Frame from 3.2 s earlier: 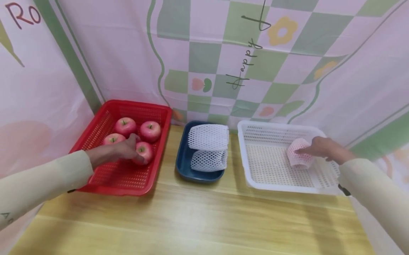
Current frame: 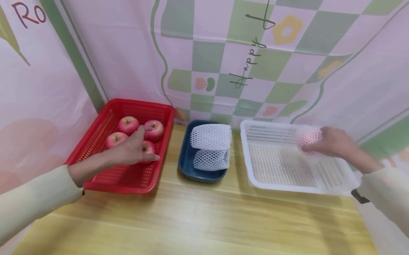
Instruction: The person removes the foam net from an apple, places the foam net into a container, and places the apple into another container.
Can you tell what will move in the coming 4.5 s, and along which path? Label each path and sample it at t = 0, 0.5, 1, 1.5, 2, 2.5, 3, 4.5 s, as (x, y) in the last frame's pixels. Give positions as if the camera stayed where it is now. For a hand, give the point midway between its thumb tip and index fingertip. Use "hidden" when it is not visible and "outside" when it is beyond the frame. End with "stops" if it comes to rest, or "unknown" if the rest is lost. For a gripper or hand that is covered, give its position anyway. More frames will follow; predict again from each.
red apple: (310, 141) (296, 144) (272, 157) (248, 182) (235, 196) (228, 206) (221, 212) (214, 212)
white foam net: (309, 142) (294, 144) (270, 157) (246, 181) (233, 196) (226, 206) (219, 212) (213, 213)
left hand: (164, 142) (171, 146) (182, 157) (192, 170) (198, 185) (204, 198) (208, 205) (217, 208)
right hand: (319, 145) (302, 149) (279, 161) (257, 184) (245, 198) (237, 208) (233, 213) (225, 212)

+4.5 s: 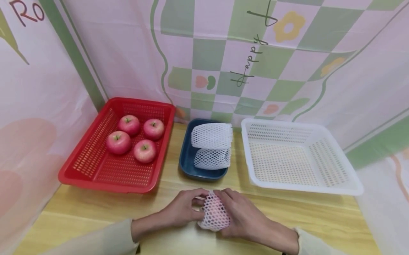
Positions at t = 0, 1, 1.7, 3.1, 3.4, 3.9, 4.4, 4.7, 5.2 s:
red apple: (215, 211) (210, 210) (204, 204) (191, 205) (186, 203) (174, 177) (154, 161) (146, 158) (139, 160)
white foam net: (214, 212) (212, 212) (211, 206) (217, 192) (218, 170) (211, 156) (204, 159) (200, 160) (198, 163)
left hand: (218, 207) (218, 207) (214, 204) (206, 205) (202, 203) (188, 176) (167, 159) (158, 155) (151, 157)
right hand: (226, 211) (220, 207) (224, 204) (238, 182) (243, 164) (232, 153) (223, 157) (219, 158) (216, 162)

